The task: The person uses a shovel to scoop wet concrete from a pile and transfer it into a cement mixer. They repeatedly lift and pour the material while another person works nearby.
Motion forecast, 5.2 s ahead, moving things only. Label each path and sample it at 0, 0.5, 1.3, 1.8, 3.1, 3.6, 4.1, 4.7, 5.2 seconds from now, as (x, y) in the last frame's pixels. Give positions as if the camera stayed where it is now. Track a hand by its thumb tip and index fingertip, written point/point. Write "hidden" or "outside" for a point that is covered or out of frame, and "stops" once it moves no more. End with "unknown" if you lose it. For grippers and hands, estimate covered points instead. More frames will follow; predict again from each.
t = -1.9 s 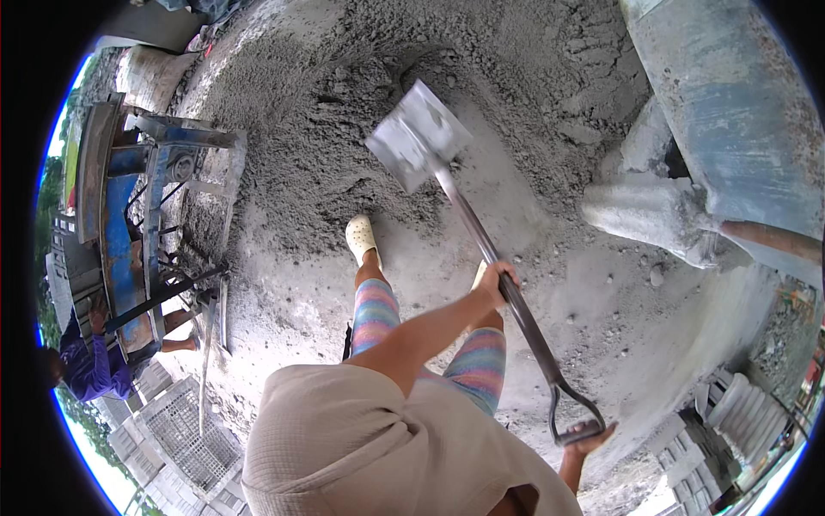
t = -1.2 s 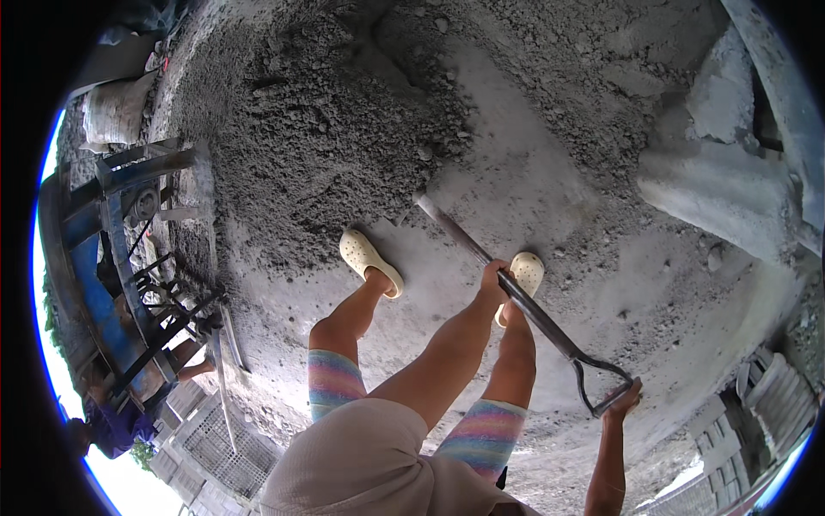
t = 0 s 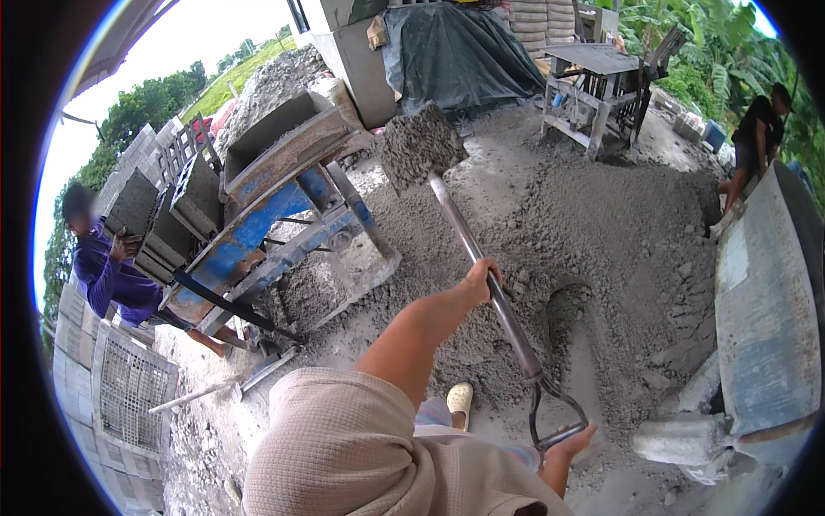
metal shovel with D-handle: (474, 252) (326, 176) (534, 360) (595, 506) (512, 415) (390, 162) (384, 161) (556, 440) (567, 453)
left hand: (496, 265)/(492, 269) (324, 151)/(321, 156) (561, 383)/(556, 390) outside (529, 449)/(527, 451) (393, 129)/(391, 133) (380, 128)/(382, 135) (561, 434)/(559, 438) (559, 445)/(558, 449)
right hand: (596, 422)/(577, 427) (353, 286)/(375, 279) (623, 501)/(604, 507) unknown

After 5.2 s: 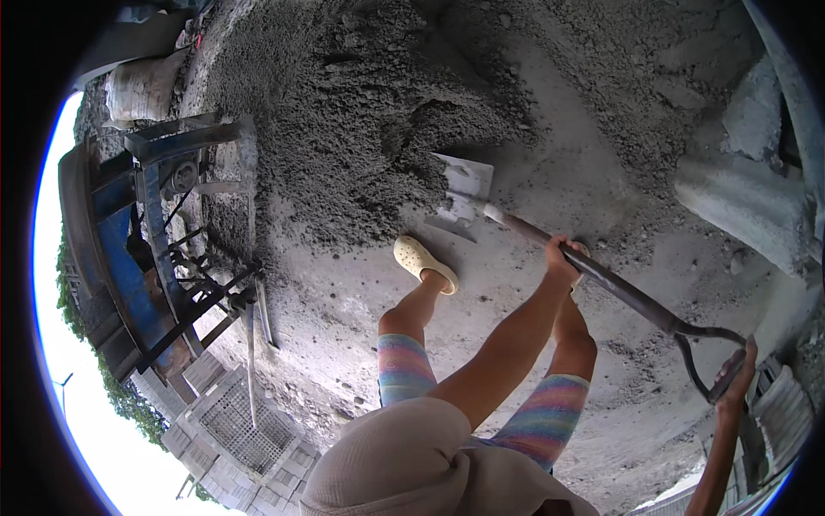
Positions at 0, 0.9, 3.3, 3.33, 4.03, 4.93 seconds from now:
metal shovel with D-handle: (574, 258) (520, 295) (647, 274) (661, 281) (507, 195) (211, 143)
left hand: (561, 233)/(562, 241) (537, 287)/(536, 295) (675, 283)/(670, 295) (687, 291)/(682, 302) (511, 181)/(509, 187) (256, 133)/(262, 142)
right hand: (753, 338)/(738, 363) (679, 415)/(660, 426) (747, 477)/(730, 482) (750, 486)/(734, 489) (682, 347)/(664, 358) (630, 400)/(583, 403)

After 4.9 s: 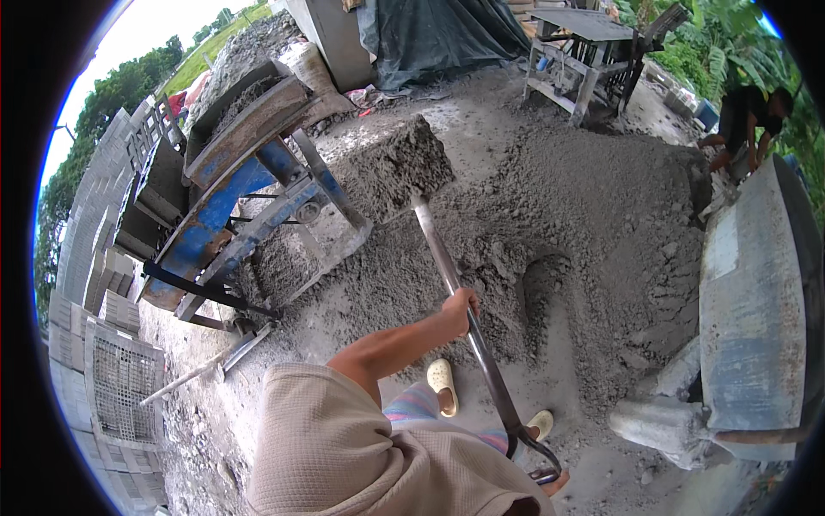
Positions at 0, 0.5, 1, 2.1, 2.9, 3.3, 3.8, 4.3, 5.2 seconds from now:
metal shovel with D-handle: (451, 277) (295, 139) (411, 159) (546, 378) (519, 406) (431, 213) (282, 141) (446, 159) (558, 401)
left hand: (474, 296)/(474, 302) (287, 103)/(288, 110) (361, 104)/(386, 119) (550, 373)/(548, 376) (536, 439)/(533, 441) (448, 211)/(445, 216) (281, 107)/(281, 112) (391, 91)/(418, 107) (568, 409)/(566, 411)
right hand: (576, 471)/(552, 471) (355, 256)/(380, 244) (557, 349)/(560, 324) (629, 468)/(617, 468) outside (564, 408)/(538, 409) (321, 245)/(345, 225) (616, 343)/(581, 328) (643, 489)/(632, 497)

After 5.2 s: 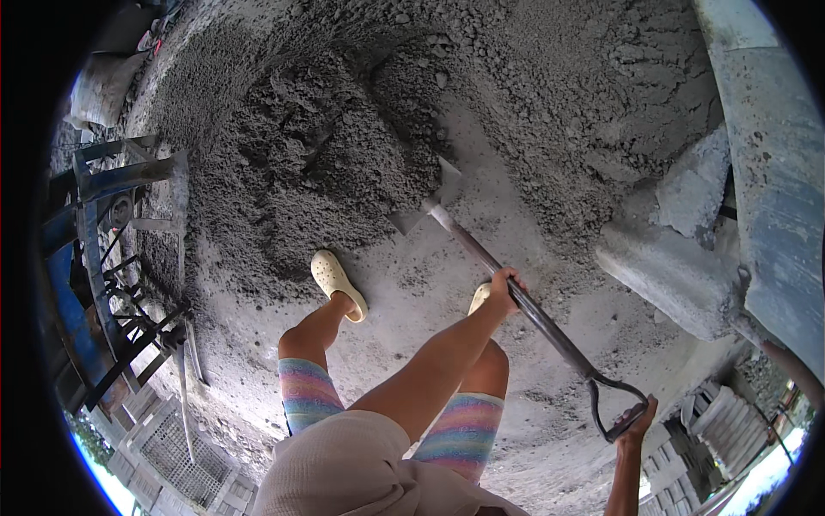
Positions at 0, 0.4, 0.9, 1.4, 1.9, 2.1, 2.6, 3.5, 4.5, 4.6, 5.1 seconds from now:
metal shovel with D-handle: (496, 271) (456, 279) (356, 309) hidden hidden hidden (415, 320) (425, 289) (528, 356) (483, 332) hidden
left hand: (519, 276)/(517, 281) (476, 283)/(473, 289) (397, 331)/(394, 339) unknown
right hand: (657, 403)/(641, 418) (597, 425)/(580, 435) outside unknown

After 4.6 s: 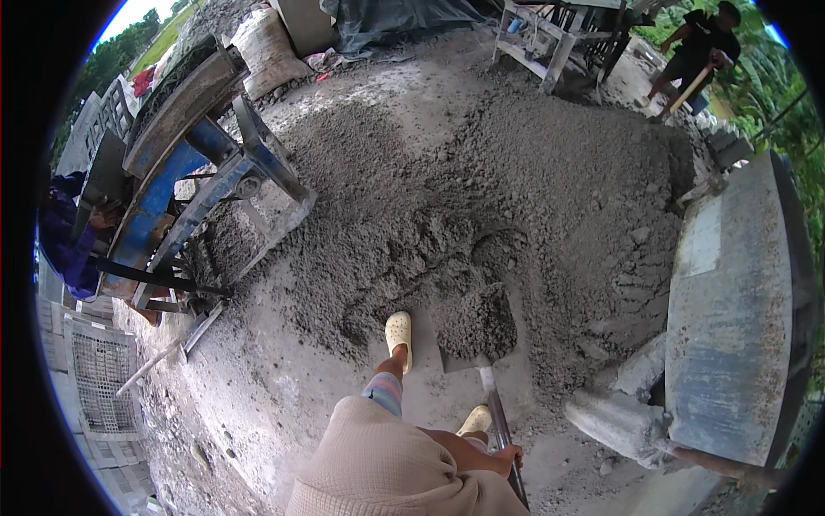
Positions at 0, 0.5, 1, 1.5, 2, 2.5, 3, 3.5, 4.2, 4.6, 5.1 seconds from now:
metal shovel with D-handle: (496, 410) (316, 60) (200, 82) (323, 79) (519, 389) (490, 327) (495, 368) (494, 348) (227, 56) (239, 102) (449, 311)
left hand: (520, 449)/(517, 452) (339, 55)/(338, 61) (207, 72)/(208, 75) (278, 51)/(288, 51) (540, 409)/(539, 411) (497, 327)/(497, 330) (506, 375)/(507, 378) (519, 365)/(519, 368) (243, 41)/(242, 46) (246, 77)/(250, 84) (438, 272)/(436, 280)
right hand: outside (539, 219)/(521, 231) (211, 139)/(228, 126) (562, 278)/(553, 265) outside (612, 416)/(599, 424) (604, 478)/(593, 484) (610, 515)/outside (277, 136)/(291, 142) (347, 281)/(356, 254) (598, 432)/(574, 438)

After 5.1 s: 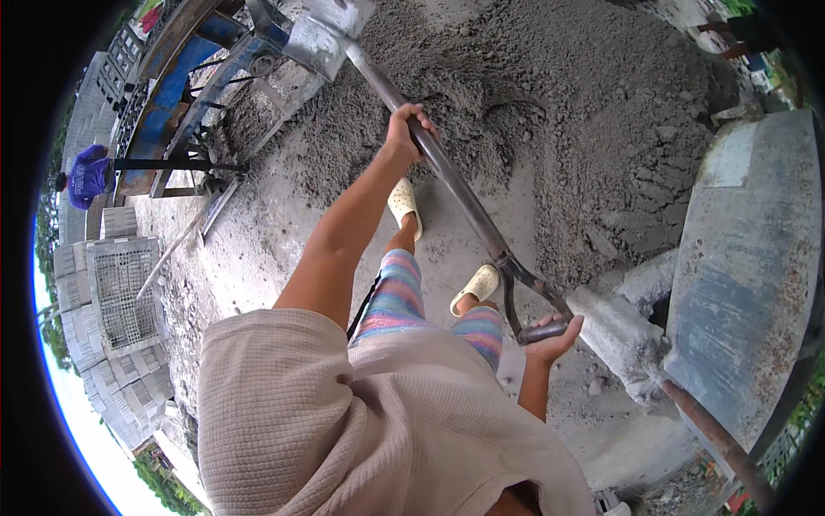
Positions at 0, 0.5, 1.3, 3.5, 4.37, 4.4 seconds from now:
metal shovel with D-handle: (423, 139) (496, 307) (420, 262) (308, 63) (389, 271) (383, 263)
left hand: (421, 108)/(417, 114) (505, 303)/(503, 306) (429, 259)/(428, 263) (311, 37)/(309, 45) (404, 274)/(400, 277) (394, 260)/(389, 264)
right hand: (583, 319)/(556, 320) (627, 422)/(608, 430) (539, 357)/(528, 364) (496, 248)/(465, 250) (473, 410)/(457, 412) (456, 391)/(438, 397)

